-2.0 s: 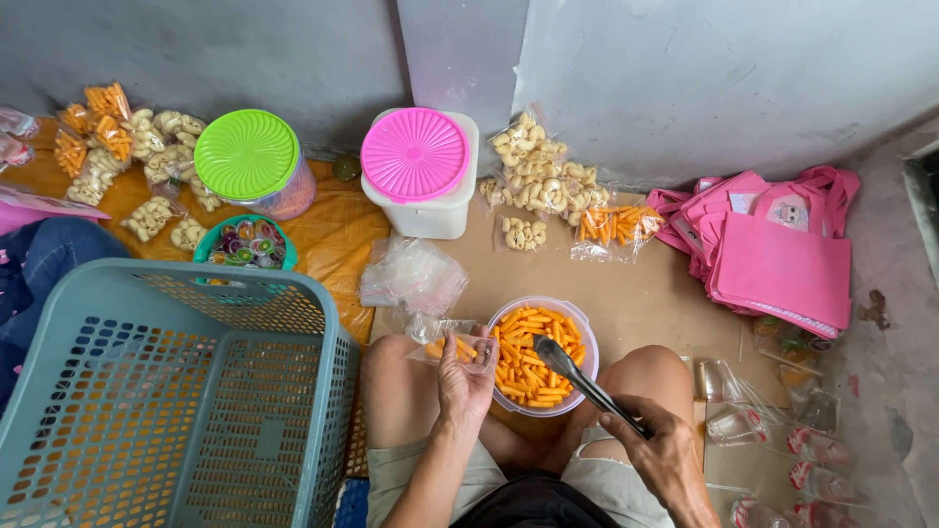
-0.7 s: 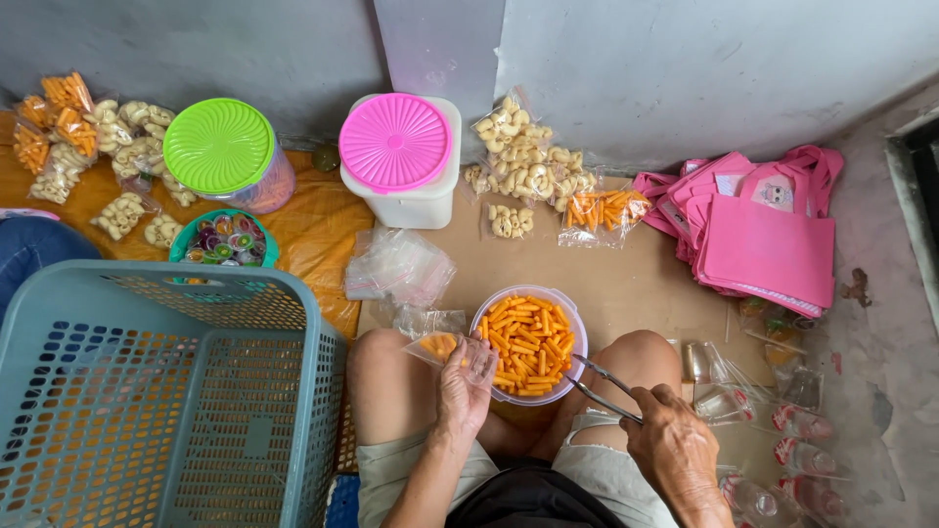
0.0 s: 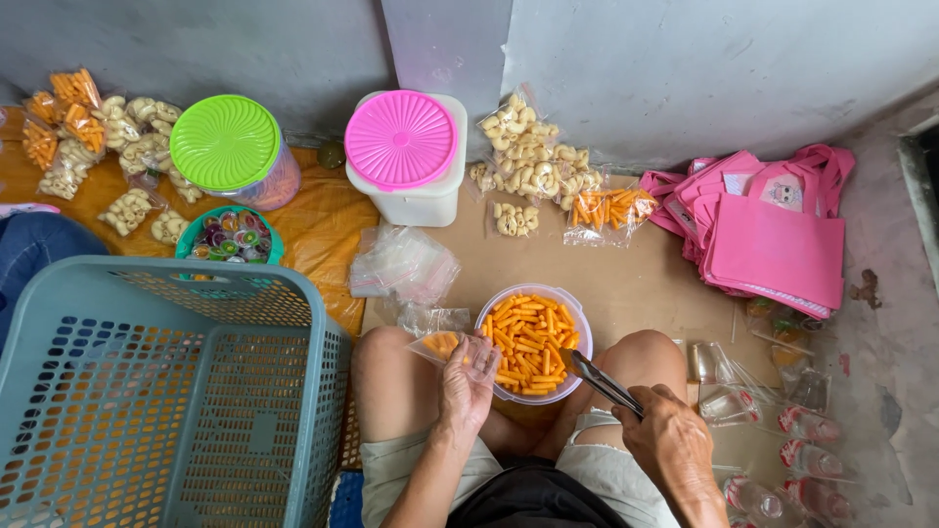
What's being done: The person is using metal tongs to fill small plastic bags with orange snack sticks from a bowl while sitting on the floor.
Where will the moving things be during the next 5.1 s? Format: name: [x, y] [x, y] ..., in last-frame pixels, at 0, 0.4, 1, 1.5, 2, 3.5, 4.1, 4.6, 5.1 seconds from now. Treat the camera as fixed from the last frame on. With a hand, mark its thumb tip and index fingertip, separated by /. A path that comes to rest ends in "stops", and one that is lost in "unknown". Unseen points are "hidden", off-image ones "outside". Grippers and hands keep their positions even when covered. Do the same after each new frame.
metal tongs: [605, 384] [561, 395] [594, 382] [601, 400] [564, 395] [557, 392] [550, 394] [570, 391] [580, 401]
small clear plastic bag of orange snack sticks: [453, 351] [473, 353] [464, 349] [455, 347] [464, 347] [465, 345] [471, 348] [445, 351] [443, 351]
left hand: [462, 340]/[465, 338] [483, 340]/[493, 335] [473, 336]/[484, 332] [462, 334]/[472, 330] [469, 335]/[482, 330] [477, 337]/[488, 324] [487, 343]/[488, 329] [456, 340]/[460, 337] [452, 339]/[458, 331]
right hand: [622, 411]/[628, 410] [591, 428]/[592, 418] [624, 403]/[629, 397] [631, 432]/[629, 408] [600, 432]/[596, 407] [580, 423]/[583, 400] [577, 430]/[572, 394] [603, 411]/[595, 389] [611, 430]/[607, 400]

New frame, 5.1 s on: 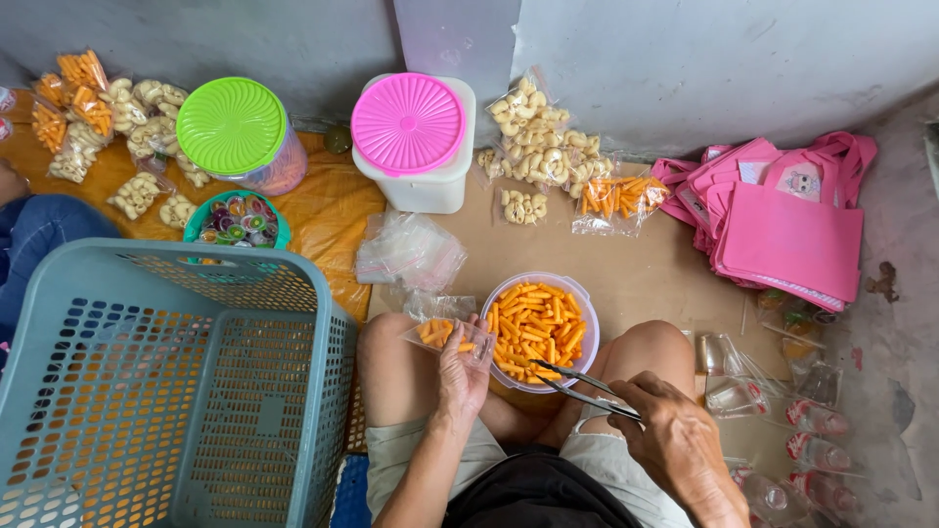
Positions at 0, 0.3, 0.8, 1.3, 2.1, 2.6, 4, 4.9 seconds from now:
metal tongs: [587, 392] [553, 373] [554, 374] [570, 381] [545, 372] [549, 373] [588, 374] [529, 379]
small clear plastic bag of orange snack sticks: [449, 339] [474, 343] [469, 340] [447, 334] [462, 336] [462, 336] [447, 338] [470, 340]
left hand: [458, 327]/[464, 319] [489, 338]/[496, 332] [486, 333]/[496, 321] [458, 324]/[469, 316] [485, 333]/[477, 323] [475, 326]/[483, 318] [453, 326]/[464, 318] [476, 329]/[493, 321]
right hand: [618, 421]/[614, 391] [586, 404]/[579, 371] [584, 407]/[580, 375] [603, 410]/[593, 380] [592, 397]/[577, 369] [585, 410]/[580, 373] [605, 396]/[620, 391] [575, 412]/[563, 375]

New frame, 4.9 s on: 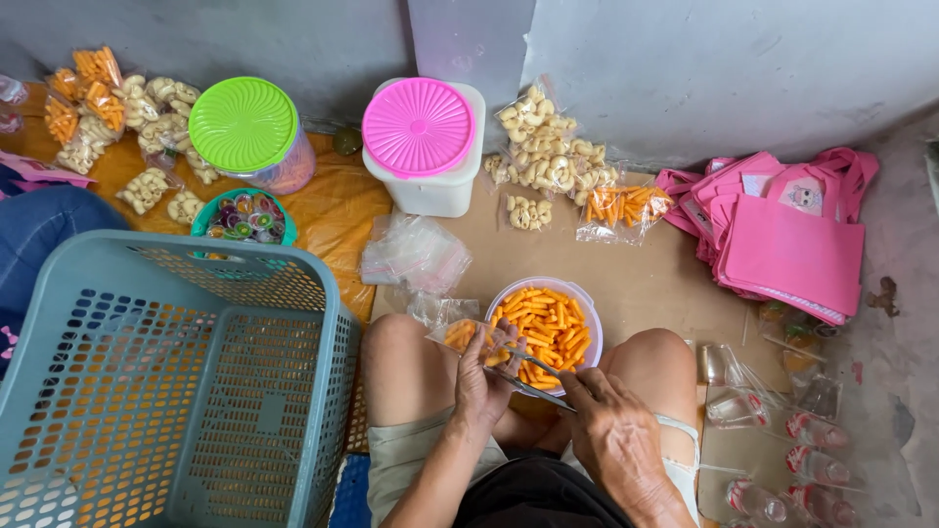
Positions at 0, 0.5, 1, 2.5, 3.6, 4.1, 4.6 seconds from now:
metal tongs: [531, 378] [537, 381] [534, 378] [562, 339] [568, 320] stops
small clear plastic bag of orange snack sticks: [472, 340] [471, 341] [468, 339] [475, 337] [557, 395] [547, 389] [544, 398]
left hand: [478, 329]/[495, 322] [477, 330]/[486, 321] [476, 332]/[480, 322] [479, 334]/[489, 312] [521, 365]/[542, 343] [542, 366]/[544, 357] [540, 368]/[537, 351]
right hand: [576, 412]/[565, 375] [566, 417]/[563, 379] [565, 415]/[561, 381] [568, 387]/[585, 343] [583, 376]/[571, 366] [580, 371]/[581, 353] [579, 369]/[587, 356]

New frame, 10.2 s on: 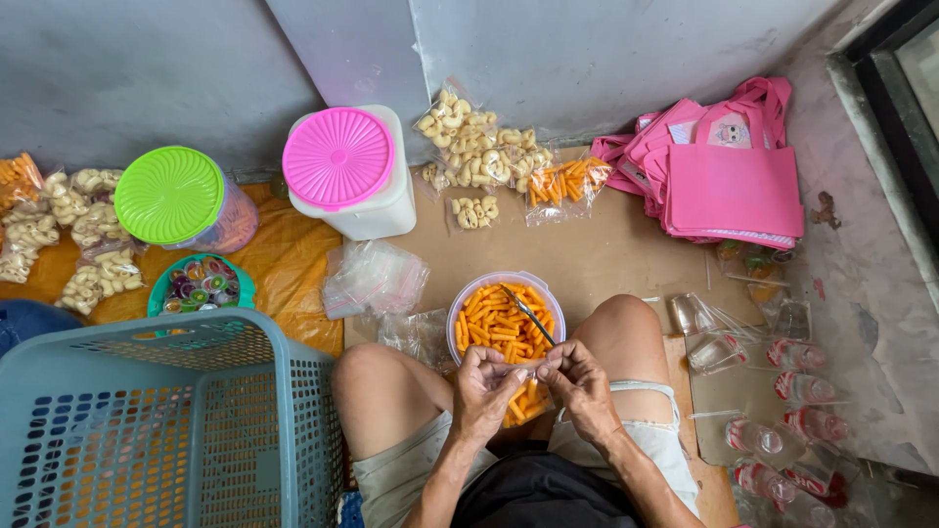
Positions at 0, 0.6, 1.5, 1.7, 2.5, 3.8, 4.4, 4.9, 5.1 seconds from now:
metal tongs: [530, 315] [530, 315] [530, 315] [522, 334] [559, 337] [437, 378] [477, 388] [466, 394] [462, 393]
small clear plastic bag of orange snack sticks: [524, 397] [524, 397] [548, 214] stops
small clear plastic bag: hidden hidden hidden hidden [430, 344] [420, 350] [401, 343] [407, 338] [412, 341]
left hand: [521, 377]/[502, 361] [496, 370]/[482, 363] [414, 350]/[405, 339] [392, 337]/[387, 329] [424, 339]/[430, 335] [398, 367]/[410, 327] [426, 344]/[420, 343] [432, 347]/[436, 344] [446, 355]/[441, 347]
right hand: [543, 372]/[549, 362] [558, 352]/[549, 340] [574, 305]/[589, 282] [539, 383]/[542, 343] [583, 393]/[600, 357] [521, 401]/[512, 378] [553, 412]/[551, 381] [532, 421]/[526, 381] [527, 412]/[518, 379]

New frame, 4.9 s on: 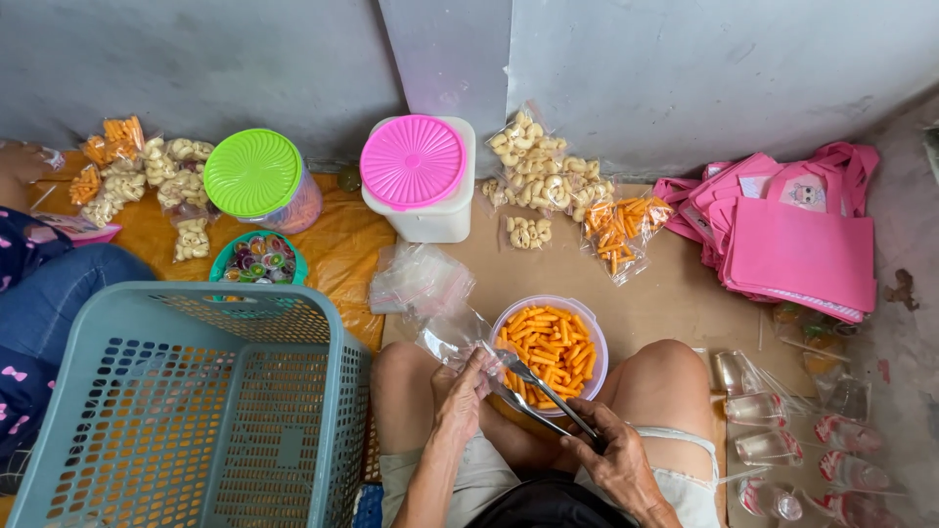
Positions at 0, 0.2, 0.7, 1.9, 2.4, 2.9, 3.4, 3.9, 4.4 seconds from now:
metal tongs: [546, 399] [544, 397] [532, 395] [596, 389] [601, 388] [563, 401] [596, 389] [604, 400] [564, 396]
small clear plastic bag: [458, 342] [462, 345] [459, 340] [452, 371] [459, 364] [470, 361] [463, 366] [462, 362] [476, 365]
left hand: [482, 354]/[484, 352] [493, 365]/[488, 356] [479, 358]/[472, 375] [452, 352]/[461, 351] [455, 348]/[467, 343] [469, 343]/[478, 341] [459, 348]/[476, 345] [455, 344]/[473, 343] [475, 348]/[489, 347]
right hand: [569, 446]/[568, 405] [565, 436]/[561, 402] [555, 430]/[554, 400] [620, 423]/[615, 392] [623, 417]/[621, 400] [594, 437]/[586, 407] [620, 416]/[617, 393] [635, 433]/[626, 405] [600, 434]/[590, 395]

